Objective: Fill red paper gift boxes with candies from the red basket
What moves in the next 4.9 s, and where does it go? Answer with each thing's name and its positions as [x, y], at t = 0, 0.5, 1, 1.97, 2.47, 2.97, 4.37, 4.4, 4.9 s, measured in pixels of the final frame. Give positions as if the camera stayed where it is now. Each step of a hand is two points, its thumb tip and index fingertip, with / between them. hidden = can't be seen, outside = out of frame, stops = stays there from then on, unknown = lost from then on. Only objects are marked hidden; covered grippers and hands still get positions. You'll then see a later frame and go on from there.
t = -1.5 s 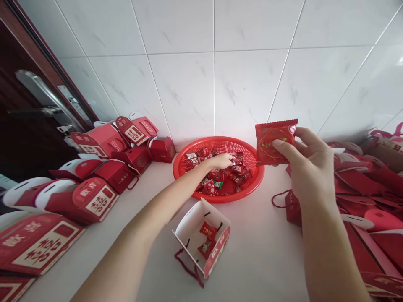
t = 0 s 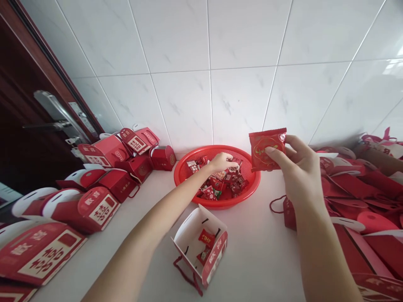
red paper gift box with cord handles: [201, 246] [201, 246] [201, 246] [214, 246] [221, 246] [223, 247] [222, 244] [222, 244] [220, 246]
large red snack packet: [268, 150] [268, 151] [250, 156] [229, 168] [222, 213] [223, 239] [216, 250] stops
red and white wrapped candy: hidden [225, 172] [200, 228] [209, 243] [209, 243] [209, 243] hidden hidden hidden
left hand: [238, 165]/[231, 168] [229, 178]/[230, 171] [201, 227]/[209, 223] unknown
right hand: [266, 147]/[268, 143] [266, 148]/[267, 143] [254, 153]/[255, 147] [236, 165]/[233, 160] [228, 207]/[218, 194] [229, 223]/[223, 228] [245, 217]/[236, 212] [246, 217]/[239, 213] [242, 218]/[252, 228]

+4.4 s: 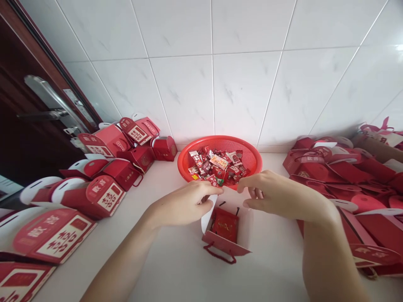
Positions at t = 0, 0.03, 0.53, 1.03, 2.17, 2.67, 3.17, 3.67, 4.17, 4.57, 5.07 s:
red paper gift box with cord handles: [227, 225] [227, 225] [225, 226] [224, 231] [219, 236] [220, 234] [215, 233] [216, 233] [216, 233] [219, 231] [219, 225]
large red snack packet: [225, 226] [225, 226] [225, 226] [225, 226] hidden [216, 235] [216, 235] [216, 235] hidden hidden hidden
left hand: [212, 202]/[225, 198] [212, 201]/[226, 197] [214, 197]/[229, 202] [216, 199]/[231, 204] unknown
right hand: [248, 200]/[240, 196] [249, 200]/[242, 197] [245, 201]/[256, 209] [241, 202]/[251, 212] [238, 214]/[236, 214] [230, 234]/[228, 206] [231, 238]/[222, 219] [231, 240]/[220, 222] [230, 238]/[221, 218] [223, 231]/[227, 220] [226, 226]/[222, 209]

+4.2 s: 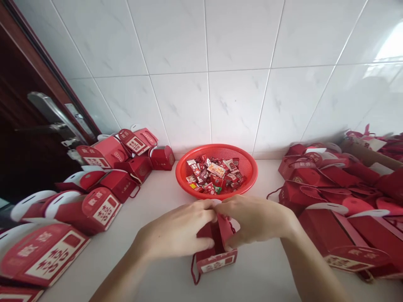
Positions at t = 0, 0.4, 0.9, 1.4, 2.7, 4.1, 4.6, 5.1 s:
red paper gift box with cord handles: [215, 242] [217, 240] [218, 233] [217, 235] stops
left hand: [209, 241]/[221, 236] [211, 230]/[221, 226] [207, 233]/[219, 219] [207, 234]/[211, 216] [207, 236]/[214, 215] [209, 229]/[217, 215] [217, 230]/[215, 227] [218, 241]/[219, 223]
right hand: [229, 246]/[220, 226] [222, 240]/[226, 228] [225, 234]/[221, 217] [228, 234]/[222, 221] [228, 235]/[220, 223] [233, 235]/[218, 218] [232, 245]/[235, 230] [226, 235]/[236, 229]

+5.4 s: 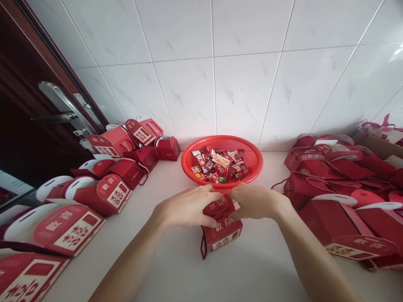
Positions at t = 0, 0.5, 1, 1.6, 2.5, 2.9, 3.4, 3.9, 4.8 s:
red paper gift box with cord handles: [222, 224] [222, 229] [221, 233] [222, 230] [225, 225] [225, 221] [225, 219] [226, 206] [226, 210]
left hand: [218, 227]/[220, 211] [219, 236]/[222, 219] [215, 246]/[222, 220] [201, 230]/[223, 221] [203, 221]/[230, 212] [207, 218]/[230, 210] [200, 207]/[220, 187] [215, 179]/[221, 169] [219, 190]/[234, 173]
right hand: [231, 220]/[239, 216] [231, 225]/[229, 211] [231, 230]/[225, 213] [232, 233]/[233, 219] [241, 223]/[240, 208] [241, 206]/[237, 200] [235, 193]/[237, 183] [237, 175]/[234, 175] [227, 188]/[228, 169]

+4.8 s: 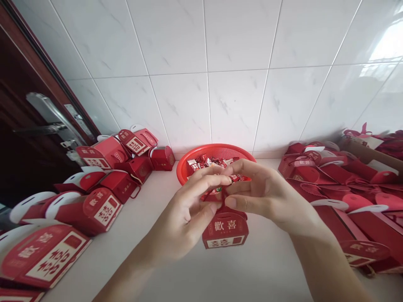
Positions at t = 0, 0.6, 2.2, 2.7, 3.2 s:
red paper gift box with cord handles: [225, 222] [236, 219] [241, 223] [269, 208] [266, 203]
left hand: [217, 201]/[232, 183] [230, 213]/[226, 202] [248, 233]/[236, 211] [259, 235]/[260, 220] outside
right hand: [226, 199]/[225, 179] [234, 188]/[234, 171] [251, 200]/[230, 194] [270, 168]/[258, 160] [270, 162]/[263, 155]

